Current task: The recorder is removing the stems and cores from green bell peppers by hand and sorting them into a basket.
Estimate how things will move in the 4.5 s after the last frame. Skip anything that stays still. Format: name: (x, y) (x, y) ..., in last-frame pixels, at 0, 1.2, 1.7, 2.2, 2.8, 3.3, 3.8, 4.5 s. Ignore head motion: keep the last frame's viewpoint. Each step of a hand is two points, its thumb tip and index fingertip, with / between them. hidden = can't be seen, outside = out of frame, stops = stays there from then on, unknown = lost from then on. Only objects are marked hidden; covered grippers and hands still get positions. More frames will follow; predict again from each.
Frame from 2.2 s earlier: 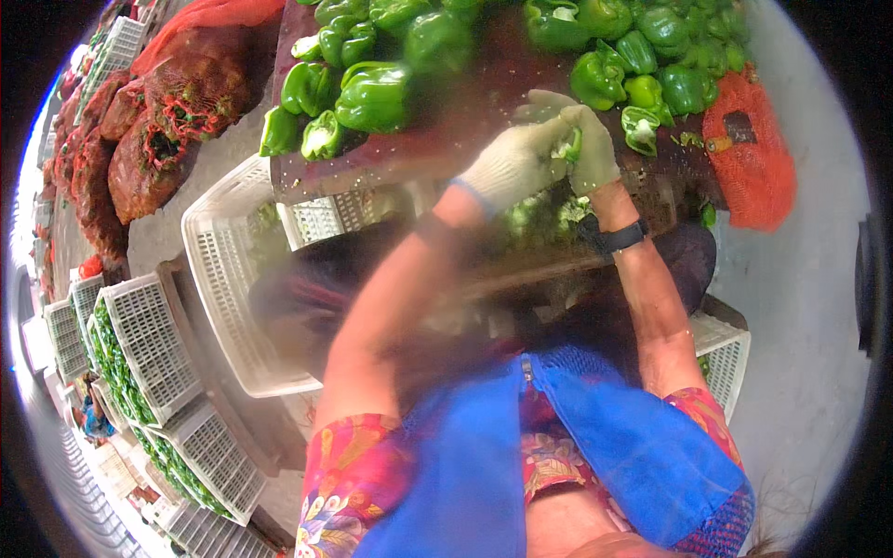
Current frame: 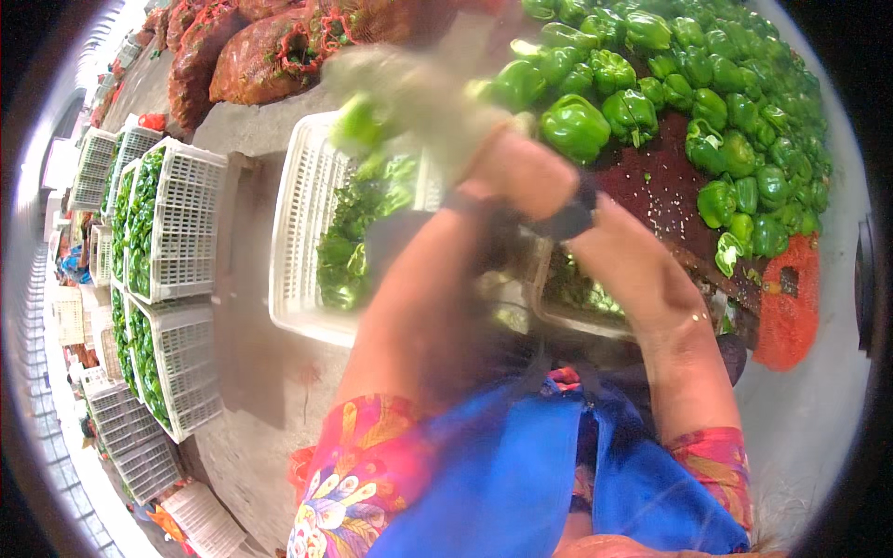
small hollow green bell pepper: hidden (644, 192) (670, 208) (658, 201) (652, 196) (658, 199) (662, 202) (666, 200)
left hand: (533, 133)/(521, 128) (653, 204)/(650, 186) (681, 224)/(681, 201) (657, 207)/(660, 202) (658, 194)/(650, 190) (648, 196)/(635, 183) (639, 190)/(638, 185) (583, 138)/(569, 109)
right hand: (373, 115)/(357, 79) (660, 162)/(628, 161) (671, 182)/(656, 185) (660, 175)/(645, 163) (649, 165)/(645, 172) (665, 163)/(665, 177) (678, 172)/(675, 179) (684, 171)/(679, 178)

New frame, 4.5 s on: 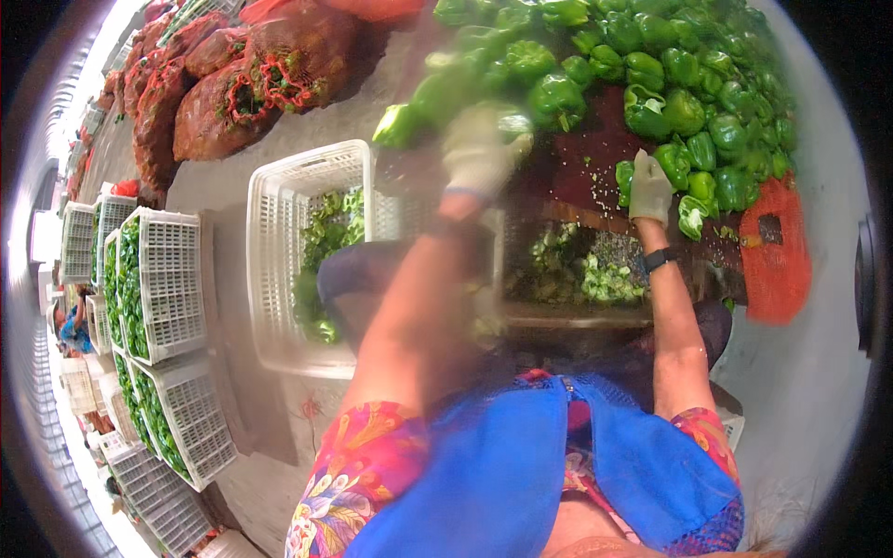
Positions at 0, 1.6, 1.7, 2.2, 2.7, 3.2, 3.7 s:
small hollow green bell pepper: (625, 181) (606, 136) stops
large green bell pepper: (495, 126) (521, 145) (516, 143) (523, 152) (537, 153) (531, 144) (495, 146)
green bell pepper half: hidden (570, 177) (566, 179) (567, 178) (562, 193) (559, 187) (611, 183)
left hand: (522, 136)/(504, 111) (554, 166)/(548, 129) (554, 153)/(555, 122) (562, 157)/(556, 137) (570, 156)/(568, 145) (549, 138)/(563, 131) (564, 155)/(563, 140)
right hand: (642, 147)/(639, 156) (577, 175)/(566, 149) (580, 186)/(562, 148) (568, 193)/(561, 145) (575, 167)/(569, 139) (575, 167)/(567, 154) (635, 161)/(629, 150)

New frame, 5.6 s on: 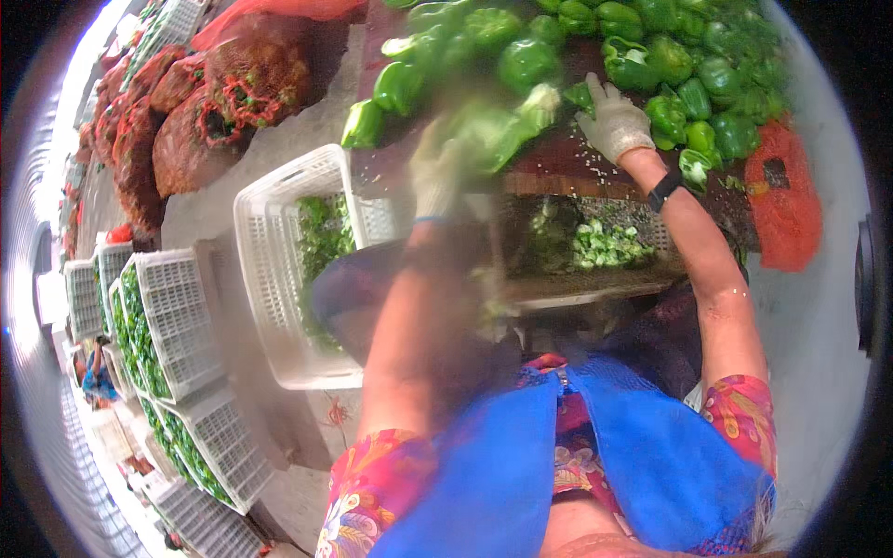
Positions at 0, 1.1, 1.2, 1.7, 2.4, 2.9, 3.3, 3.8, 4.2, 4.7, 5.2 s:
small hollow green bell pepper: (579, 96) (571, 149) (566, 150) (596, 126) (586, 79) stops
large green bell pepper: (491, 134) (532, 141) (536, 149) (539, 157) (535, 150) (588, 106) stops
left hand: (458, 139)/(449, 116) (513, 150)/(500, 114) (524, 128)/(537, 97) (519, 119)/(506, 96) (508, 142)/(517, 106) (520, 146)/(523, 139) (541, 155)/(537, 132) (540, 150)/(522, 131) (526, 136)/(533, 130) (538, 205)/(536, 182) (588, 115)/(566, 108)
right hand: (584, 108)/(592, 70) (579, 144)/(564, 137) (572, 148)/(559, 139) (590, 122)/(581, 118) (543, 155)/(541, 111) (572, 188)/(574, 157) (549, 146)/(543, 127) (545, 147)/(527, 123) (532, 127)/(524, 111) (545, 138)/(538, 135) (593, 145)/(579, 149)

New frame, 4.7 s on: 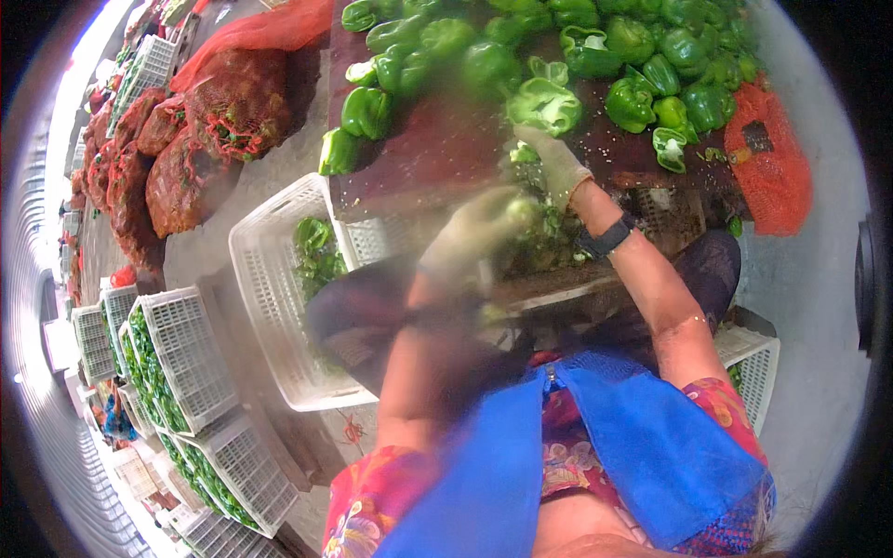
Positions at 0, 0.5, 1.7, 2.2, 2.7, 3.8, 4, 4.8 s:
left hand: (509, 207)/(505, 183) (550, 108)/(528, 104) (523, 122)/(521, 122) (539, 118)/(528, 112) (530, 131)/(535, 122) (703, 26)/outside unknown
right hand: (511, 138)/(504, 135) (560, 137)/(548, 143) (542, 148)/(535, 138) (546, 134)/(539, 124) (545, 139)/(541, 131) (698, 70)/(691, 62) (716, 67)/(709, 34) (415, 157)/(411, 154)

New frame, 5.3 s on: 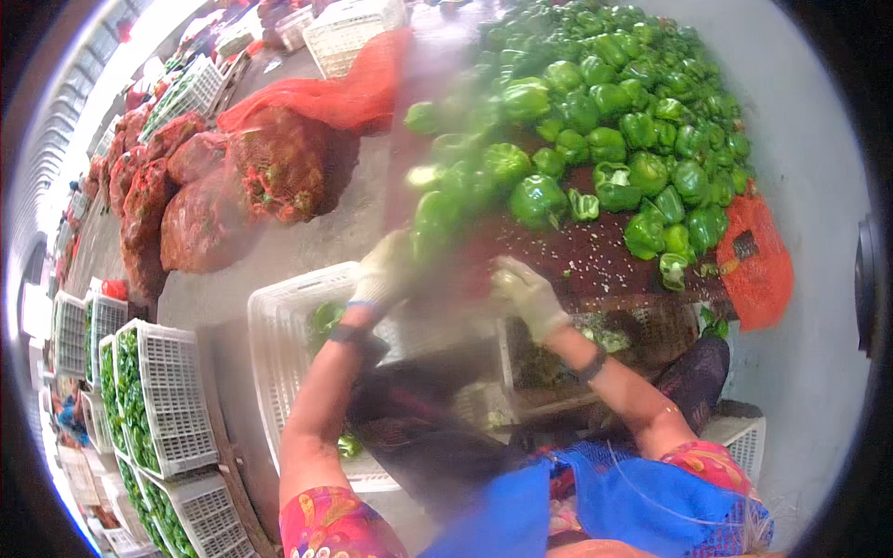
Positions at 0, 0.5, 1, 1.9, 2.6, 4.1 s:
narrow cut green bell pepper: (413, 248) (485, 256) (552, 265) (554, 276) (580, 283) (562, 258)
left hand: (428, 261)/(416, 236) (540, 279)/(538, 259) (551, 284)/(532, 257) (561, 281)/(547, 254) (571, 278)/(575, 239) (590, 279)/(583, 274)
right hand: (497, 285)/(493, 266) (529, 254)/(524, 242) (563, 244)/(553, 236) (559, 255)/(556, 235) (574, 253)/(578, 242) (565, 248)/(566, 241)

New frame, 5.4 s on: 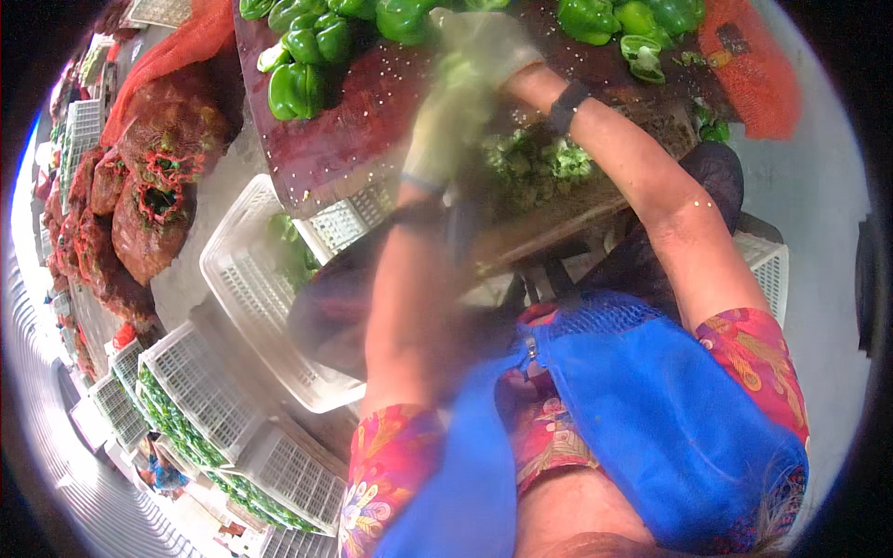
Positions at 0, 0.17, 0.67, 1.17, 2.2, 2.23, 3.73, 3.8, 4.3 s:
narrow cut green bell pepper: (460, 77) (463, 84) (470, 79) (471, 58) (480, 65) (480, 65) (200, 309) (194, 376) hidden
left hand: (470, 92)/(479, 84) (462, 90)/(470, 80) (436, 82)/(455, 75) (429, 87)/(437, 82) (441, 64)/(415, 64) (448, 63)/(421, 60) (286, 259)/(252, 242) (268, 309)/(242, 293) (251, 337)/(238, 327)
right hand: (443, 35)/(454, 34) (450, 29)/(462, 39) (497, 54)/(492, 25) (455, 114)/(447, 112) (534, 43)/(525, 28) (527, 38)/(522, 21) (258, 293)/(257, 265) (239, 337)/(236, 301) (562, 38)/(529, 36)

